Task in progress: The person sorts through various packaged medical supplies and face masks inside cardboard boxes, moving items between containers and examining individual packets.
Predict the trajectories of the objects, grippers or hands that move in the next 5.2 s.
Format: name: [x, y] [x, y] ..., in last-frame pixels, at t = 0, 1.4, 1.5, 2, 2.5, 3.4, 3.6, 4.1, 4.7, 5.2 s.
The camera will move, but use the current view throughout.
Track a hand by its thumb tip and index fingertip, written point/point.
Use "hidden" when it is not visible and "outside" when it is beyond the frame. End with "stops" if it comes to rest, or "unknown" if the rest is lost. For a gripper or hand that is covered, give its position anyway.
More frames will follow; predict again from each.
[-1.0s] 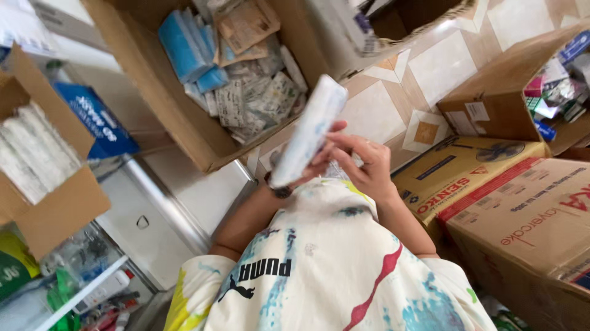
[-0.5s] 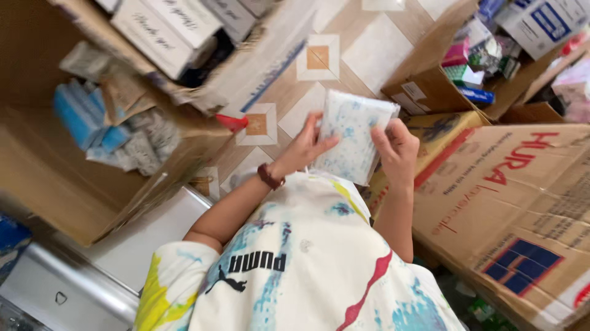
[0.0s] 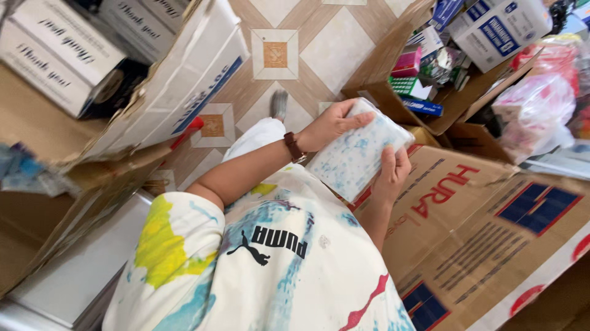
white and blue patterned mask packet: [360, 150] [110, 62] [58, 68] outside outside outside outside outside outside outside
left hand: [368, 117]/[372, 118] [92, 64]/[91, 52] [41, 73]/[41, 64] outside outside outside outside outside outside outside
right hand: [391, 148]/[386, 138] outside/[135, 17] [72, 19]/[86, 31] outside outside outside outside outside outside outside

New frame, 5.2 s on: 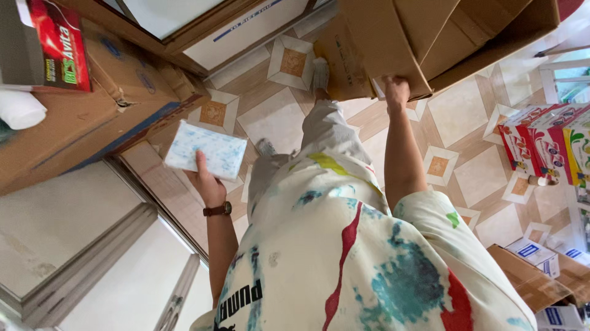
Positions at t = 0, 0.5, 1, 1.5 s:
white and blue patterned mask packet: [206, 150] [203, 128] [208, 133] [246, 81]
large open cardboard box with nested cartons: [431, 44] [454, 39] [423, 26] outside
left hand: [201, 155]/[189, 148] [195, 134]/[185, 127] [205, 136]/[189, 125] [243, 84]/[232, 76]
right hand: [385, 75]/[393, 78] [403, 72]/[396, 81] [354, 77]/[353, 73] [329, 22]/[328, 20]

